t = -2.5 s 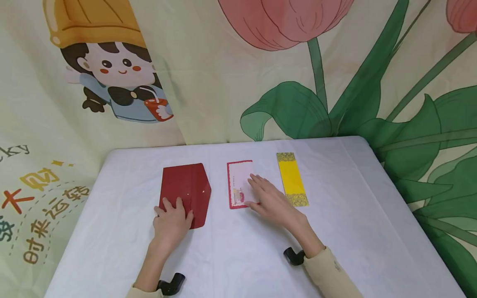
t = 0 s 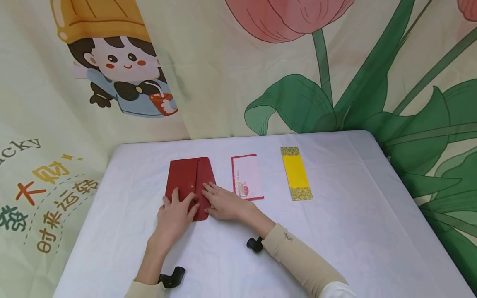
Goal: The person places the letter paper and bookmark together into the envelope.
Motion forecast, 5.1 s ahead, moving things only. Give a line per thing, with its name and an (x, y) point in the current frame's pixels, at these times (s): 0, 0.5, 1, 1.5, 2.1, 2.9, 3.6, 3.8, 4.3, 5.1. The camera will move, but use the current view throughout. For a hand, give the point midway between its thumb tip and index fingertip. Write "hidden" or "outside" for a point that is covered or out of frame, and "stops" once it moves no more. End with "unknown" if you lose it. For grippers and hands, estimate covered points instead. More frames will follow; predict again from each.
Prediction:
white letter paper with red border: (247, 177) (247, 177) (247, 177) (247, 177) (247, 177) (246, 177) (246, 177) (244, 178) (242, 178) (228, 180)
right hand: (193, 200) (193, 200) (202, 193) (229, 183) (239, 181) (239, 183) (244, 178) (242, 179) (240, 180) (228, 182)

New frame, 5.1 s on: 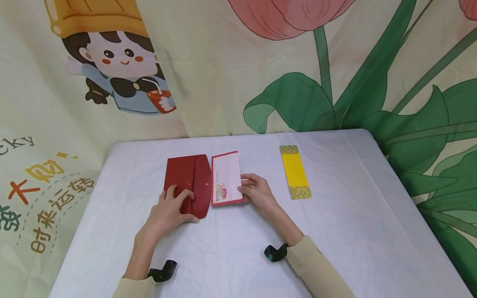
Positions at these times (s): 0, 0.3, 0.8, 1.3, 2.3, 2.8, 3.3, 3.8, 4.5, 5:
white letter paper with red border: (227, 179) (221, 180) (215, 181) (207, 181) (204, 183) (202, 183) (202, 184) (200, 184) stops
right hand: (227, 180) (221, 182) (215, 184) (207, 184) (203, 184) (199, 185) (198, 186) (195, 186) (192, 184) (190, 184)

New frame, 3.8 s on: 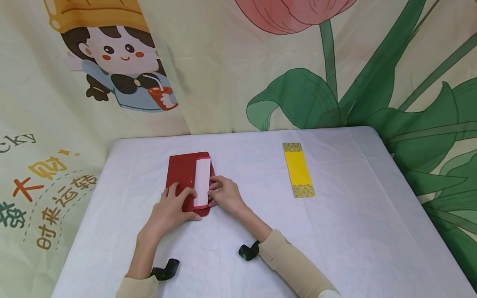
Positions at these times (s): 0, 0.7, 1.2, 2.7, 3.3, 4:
right hand: (197, 184) (194, 182) (192, 182) (186, 183) (208, 183) (237, 183)

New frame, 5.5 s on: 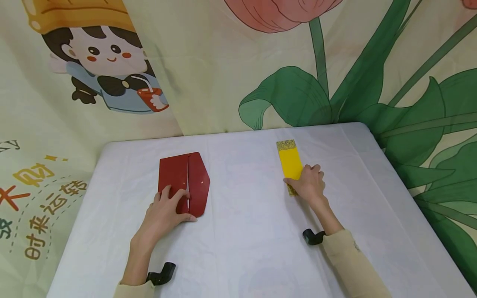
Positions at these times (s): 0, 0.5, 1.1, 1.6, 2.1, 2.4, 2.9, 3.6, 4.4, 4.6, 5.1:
yellow bookmark with patterned ends: (291, 167) (293, 166) (289, 166) (286, 167) (279, 167) (276, 169) (270, 170) (260, 172) (251, 175) (248, 175) (242, 177)
right hand: (281, 177) (285, 171) (283, 169) (281, 170) (275, 171) (272, 173) (265, 174) (256, 176) (247, 178) (244, 179) (239, 180)

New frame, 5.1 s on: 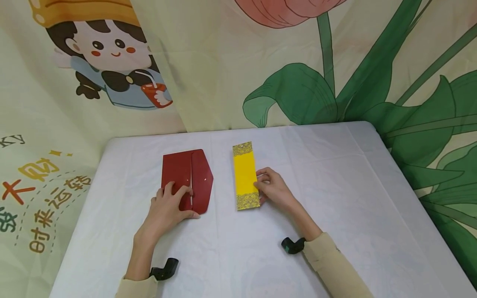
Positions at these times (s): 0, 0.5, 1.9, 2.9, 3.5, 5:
yellow bookmark with patterned ends: (246, 175) (241, 176) (228, 174) (217, 175) (216, 175) (203, 178)
right hand: (242, 178) (237, 179) (225, 178) (213, 178) (211, 179) (199, 182)

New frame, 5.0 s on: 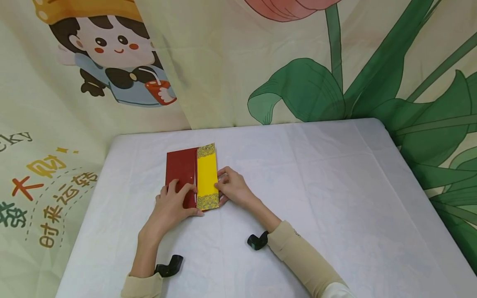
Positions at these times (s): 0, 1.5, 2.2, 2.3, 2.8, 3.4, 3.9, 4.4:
yellow bookmark with patterned ends: (207, 176) (203, 178) (201, 178) (200, 178) (199, 178) (197, 177) (196, 176) (195, 173)
right hand: (203, 179) (199, 182) (195, 182) (194, 182) (191, 181) (187, 182) stops

